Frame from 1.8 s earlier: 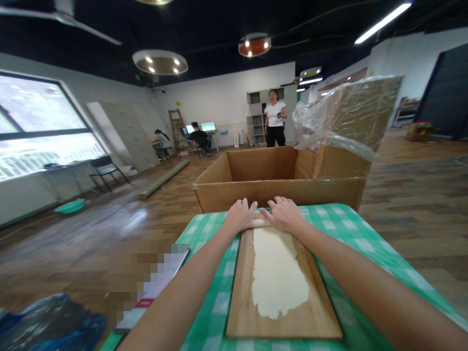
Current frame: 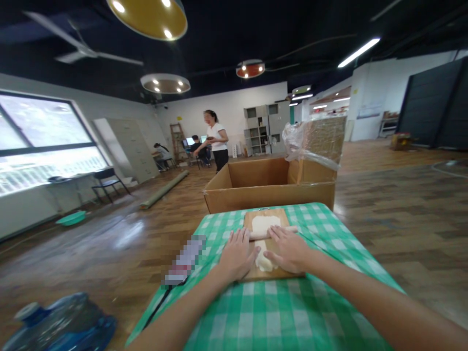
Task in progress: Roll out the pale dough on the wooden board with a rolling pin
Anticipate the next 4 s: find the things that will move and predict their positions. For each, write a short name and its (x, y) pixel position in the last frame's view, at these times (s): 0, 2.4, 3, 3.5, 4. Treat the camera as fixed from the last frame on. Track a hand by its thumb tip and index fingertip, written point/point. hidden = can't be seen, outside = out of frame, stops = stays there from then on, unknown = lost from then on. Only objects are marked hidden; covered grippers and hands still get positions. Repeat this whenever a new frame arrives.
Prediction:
wooden rolling pin: (266, 234) (261, 217) (261, 226) (261, 214) (261, 219)
left hand: (258, 247)/(250, 232) (256, 213)/(254, 216) (256, 230)/(251, 222) (258, 208)/(255, 210) (257, 217)/(255, 215)
right hand: (263, 251)/(267, 231) (260, 214)/(263, 212) (259, 232)/(264, 219) unknown

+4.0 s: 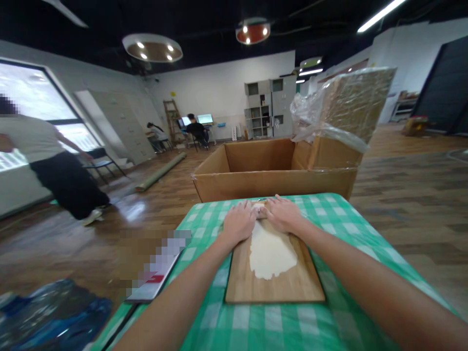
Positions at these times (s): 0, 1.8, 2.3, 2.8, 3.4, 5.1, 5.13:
wooden rolling pin: (261, 214) (262, 207) (262, 206) (262, 205) (266, 226) (262, 207) (262, 207)
right hand: (262, 212)/(266, 204) (263, 191)/(266, 187) unknown

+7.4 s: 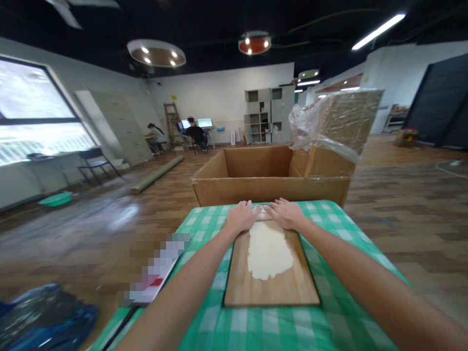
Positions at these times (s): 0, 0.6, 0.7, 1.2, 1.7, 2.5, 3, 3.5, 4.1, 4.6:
wooden rolling pin: (263, 215) (267, 242) (268, 247) (265, 232) (261, 212) (263, 221) (267, 248) (263, 228) (261, 210) (262, 217)
left hand: (260, 208)/(254, 204) (265, 258)/(256, 232) (263, 267)/(257, 238) (259, 237)/(255, 223) unknown
right hand: (267, 212)/(267, 208) (275, 264)/(280, 231) (276, 277)/(282, 236) (271, 247)/(277, 220) (266, 205)/(264, 200) (268, 219)/(273, 211) (280, 288)/(284, 242) (269, 233)/(275, 214) (265, 202)/(262, 198) (267, 213)/(273, 205)

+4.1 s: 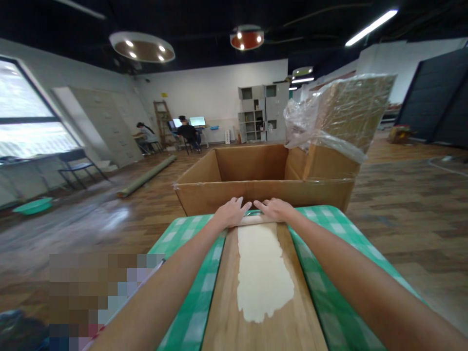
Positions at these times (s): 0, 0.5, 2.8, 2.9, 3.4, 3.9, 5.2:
wooden rolling pin: (254, 219) (255, 231) (254, 219) (254, 223) (259, 250) (259, 281) (255, 221)
left hand: (247, 210)/(249, 205) (249, 225)/(248, 214) (245, 210)/(245, 210) (246, 216)/(245, 213) (246, 249)/(239, 239) (241, 299)/(234, 269) (249, 207)/(240, 210)
right hand: (259, 211)/(256, 205) (261, 228)/(268, 215) unknown

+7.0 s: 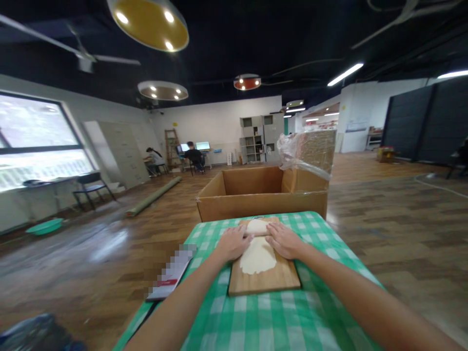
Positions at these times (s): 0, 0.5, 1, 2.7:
left hand: (252, 235)/(248, 229) (246, 246)/(244, 233) (248, 224)/(243, 225) (251, 220)/(249, 214)
right hand: (266, 239)/(265, 229) (268, 246)/(267, 230) (262, 226)/(263, 220) (262, 220)/(259, 215)

